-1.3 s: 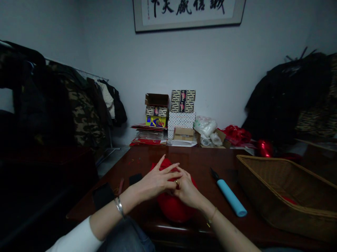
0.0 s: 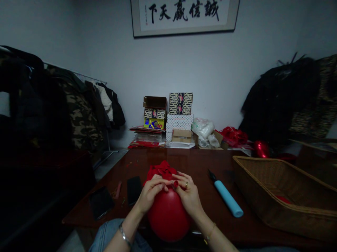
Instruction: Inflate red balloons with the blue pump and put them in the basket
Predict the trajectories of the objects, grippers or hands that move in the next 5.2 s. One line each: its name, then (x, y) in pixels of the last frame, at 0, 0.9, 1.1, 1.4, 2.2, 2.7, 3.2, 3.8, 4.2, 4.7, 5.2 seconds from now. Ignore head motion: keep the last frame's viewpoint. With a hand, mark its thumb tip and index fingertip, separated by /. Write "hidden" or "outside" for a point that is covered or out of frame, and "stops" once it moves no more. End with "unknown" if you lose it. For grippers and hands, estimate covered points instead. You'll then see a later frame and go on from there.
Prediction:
large red balloon: (169, 213) (168, 206) (168, 207) (168, 208) (171, 204) (169, 202) (168, 203) stops
left hand: (164, 185)/(170, 186) (168, 182)/(169, 181) (170, 184)/(173, 179) (168, 184)/(175, 180) (166, 181)/(168, 179) (164, 178)/(164, 176) (164, 178)/(165, 176) (163, 185)/(166, 183) stops
right hand: (173, 184)/(170, 185) (174, 186)/(169, 181) (173, 183)/(170, 176) (171, 180)/(168, 180) (174, 177)/(170, 171) (170, 179)/(170, 176) (168, 182)/(166, 182) (169, 184)/(167, 185) stops

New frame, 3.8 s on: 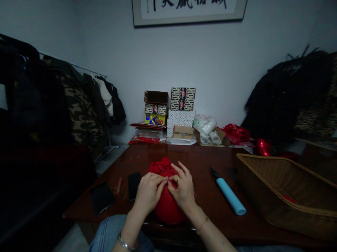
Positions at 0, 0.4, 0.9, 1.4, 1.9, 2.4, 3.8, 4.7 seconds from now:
left hand: (165, 182)/(169, 181) (165, 182)/(167, 181) (164, 183)/(168, 181) (164, 183)/(168, 181) (164, 183)/(169, 183) (165, 183)/(167, 180) (165, 177)/(168, 170) (166, 174)/(169, 170)
right hand: (172, 181)/(169, 183) (172, 182)/(169, 184) (172, 182)/(170, 184) (171, 183)/(170, 184) (171, 183)/(169, 184) (172, 182)/(169, 184) (172, 182)/(171, 178) (173, 174)/(172, 177)

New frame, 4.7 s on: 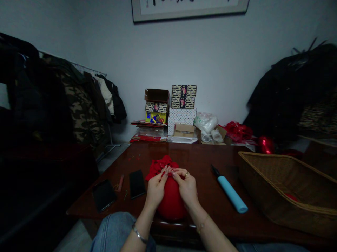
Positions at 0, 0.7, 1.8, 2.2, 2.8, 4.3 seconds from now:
large red balloon: (172, 197) (176, 188) (211, 161) (233, 155) (268, 154) (285, 182)
left hand: (167, 173)/(170, 168) (176, 173)/(180, 168) (221, 170)/(229, 164) (249, 164)/(258, 158) (296, 162)/(302, 157) (219, 165)/(215, 157)
right hand: (174, 172)/(173, 175) (175, 199)/(183, 166) (222, 179)/(233, 156) (245, 172)/(259, 151) (282, 171)/(307, 150) (227, 175)/(234, 159)

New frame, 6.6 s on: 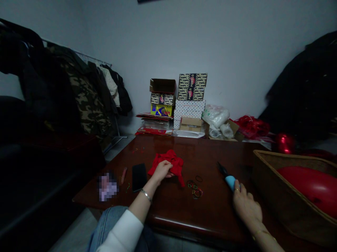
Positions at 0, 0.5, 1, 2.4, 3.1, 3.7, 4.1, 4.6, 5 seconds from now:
small red balloon: (178, 174) (170, 172) (169, 175) (178, 166) (177, 167) (174, 165) (176, 167) (172, 164) (166, 165)
blue hand pump: (237, 190) (237, 191) (236, 190) (210, 203) (206, 202) (205, 200) (202, 200) (198, 200) (189, 196)
left hand: (173, 165)/(173, 167) (174, 174)/(167, 172) (170, 181)/(168, 178) (179, 168)/(179, 167) (183, 170)/(182, 172) (178, 167)/(186, 171) (183, 167)/(186, 170) (177, 163)/(181, 169) (172, 162)/(176, 169)
right hand: (239, 196)/(237, 182) (240, 195)/(237, 182) (242, 196)/(238, 183) (221, 220)/(215, 195) (216, 217)/(211, 193) (213, 214)/(210, 193) (209, 214)/(206, 193) (205, 214)/(203, 192) (193, 212)/(195, 192)

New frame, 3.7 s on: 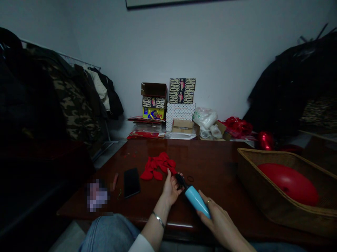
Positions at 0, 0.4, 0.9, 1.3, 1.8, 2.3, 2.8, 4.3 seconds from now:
small red balloon: (165, 167) (167, 169) (164, 166) (158, 168) (153, 166) (150, 164) (155, 163) (153, 165)
blue hand pump: (196, 199) (193, 200) (190, 199) (181, 196) (176, 196) (186, 209) (180, 198) (181, 201)
left hand: (169, 170)/(178, 172) (174, 169)/(177, 172) (168, 166)/(172, 171) (163, 164)/(168, 172) (159, 164)/(162, 169) (157, 162)/(160, 167) (162, 165)/(165, 172) (159, 167)/(165, 173)
right hand: (201, 211)/(199, 192) (198, 212)/(196, 192) (195, 212)/(193, 191) (184, 212)/(186, 192) (181, 210)/(183, 191) (193, 226)/(192, 202) (186, 211)/(185, 191) (189, 214)/(187, 195)

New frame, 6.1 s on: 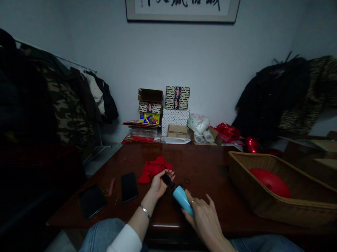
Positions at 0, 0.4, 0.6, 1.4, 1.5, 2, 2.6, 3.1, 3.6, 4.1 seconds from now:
small red balloon: (157, 170) (151, 167) (150, 168) (151, 167) (151, 167) (151, 169) (147, 168) (150, 170) (151, 170) (146, 168)
blue hand pump: (182, 197) (176, 195) (177, 200) (183, 203) (182, 201) (175, 195) (188, 211) (183, 205) (176, 196) (183, 206)
left hand: (166, 171)/(166, 170) (160, 167)/(162, 172) (158, 167)/(159, 173) (159, 167)/(163, 174) (160, 167)/(164, 174) (160, 168)/(162, 175) (156, 166)/(157, 172) (159, 169)/(161, 175) (162, 169)/(163, 177) (156, 167)/(157, 172)
right hand: (188, 209)/(187, 191) (182, 207)/(181, 189) (185, 212)/(182, 193) (191, 216)/(188, 197) (189, 213)/(187, 194) (182, 206)/(180, 189) (196, 226)/(193, 204) (192, 219)/(189, 198) (183, 208)/(181, 190) (192, 220)/(188, 199)

